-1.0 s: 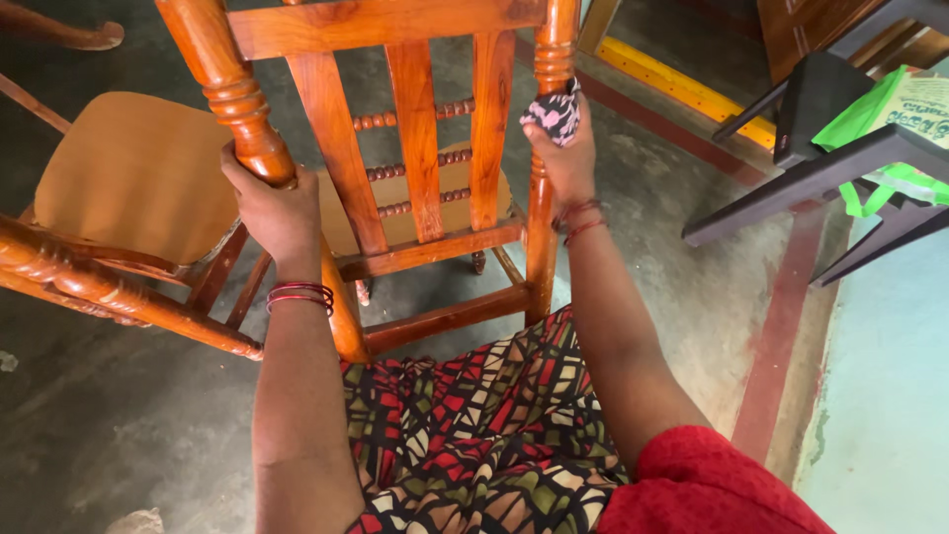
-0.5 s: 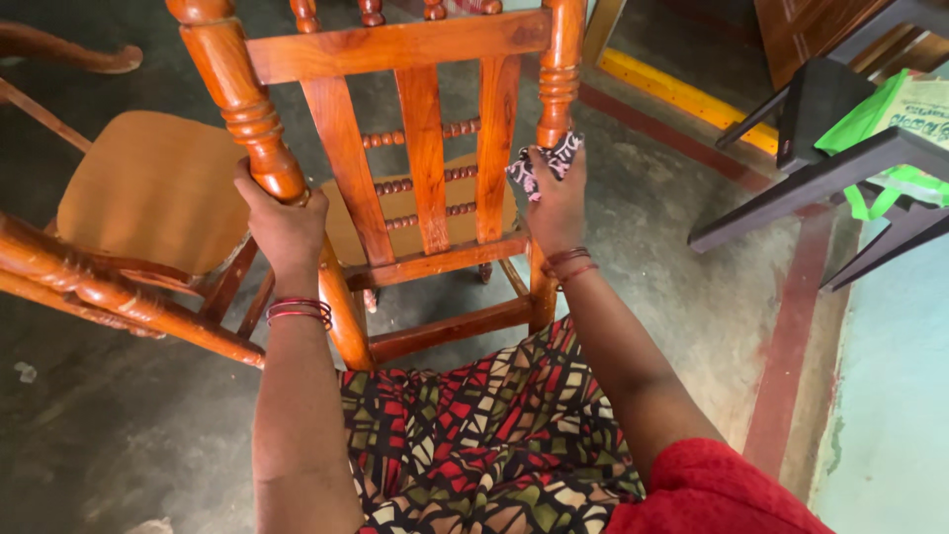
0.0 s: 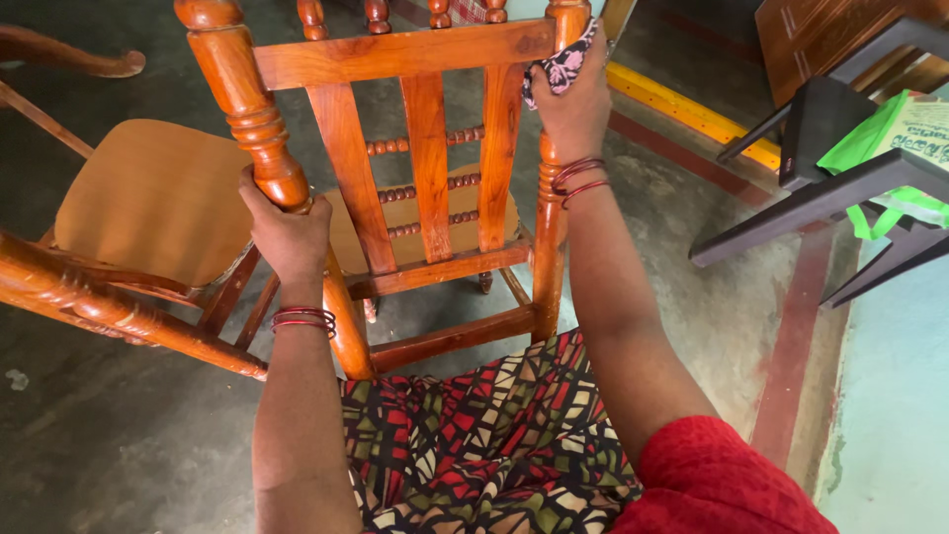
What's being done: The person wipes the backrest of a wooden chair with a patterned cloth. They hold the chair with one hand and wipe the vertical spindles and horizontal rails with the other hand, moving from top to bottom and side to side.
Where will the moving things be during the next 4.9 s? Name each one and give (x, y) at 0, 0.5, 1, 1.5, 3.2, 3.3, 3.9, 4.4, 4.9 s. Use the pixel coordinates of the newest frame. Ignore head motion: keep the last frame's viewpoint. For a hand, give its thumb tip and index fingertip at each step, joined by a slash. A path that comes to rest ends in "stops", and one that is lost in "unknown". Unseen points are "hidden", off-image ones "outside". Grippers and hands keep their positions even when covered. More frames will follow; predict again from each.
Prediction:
black and pink patterned cloth: (560, 67) (560, 117) (583, 120) (295, 49) outside outside (560, 180) (374, 67) (455, 48)
left hand: (317, 194)/(254, 160) (317, 196)/(253, 162) (315, 197)/(250, 165) (314, 202)/(249, 169) (317, 209)/(254, 179) stops
right hand: (537, 71)/(590, 30) (536, 127)/(546, 118) (559, 125)/(598, 100) (282, 78)/(258, 4) outside outside (553, 187)/(581, 156) (360, 85)/(361, 35) (430, 83)/(421, 20)

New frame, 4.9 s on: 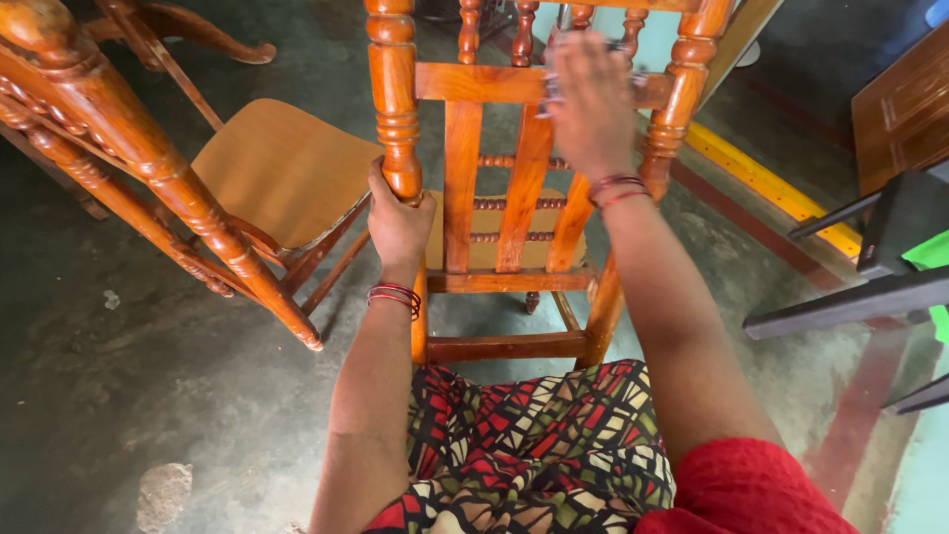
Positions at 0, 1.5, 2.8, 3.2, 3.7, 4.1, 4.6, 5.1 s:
black and pink patterned cloth: (586, 74) (505, 266) (564, 206) (522, 259) (467, 228) (475, 254) (467, 233) (515, 210)
right hand: (553, 101)/(563, 44) (516, 284)/(508, 266) (558, 229)/(576, 195) (527, 278)/(530, 249) (479, 240)/(471, 217) (490, 262)/(478, 244) (479, 235)/(477, 222) (518, 222)/(519, 202)

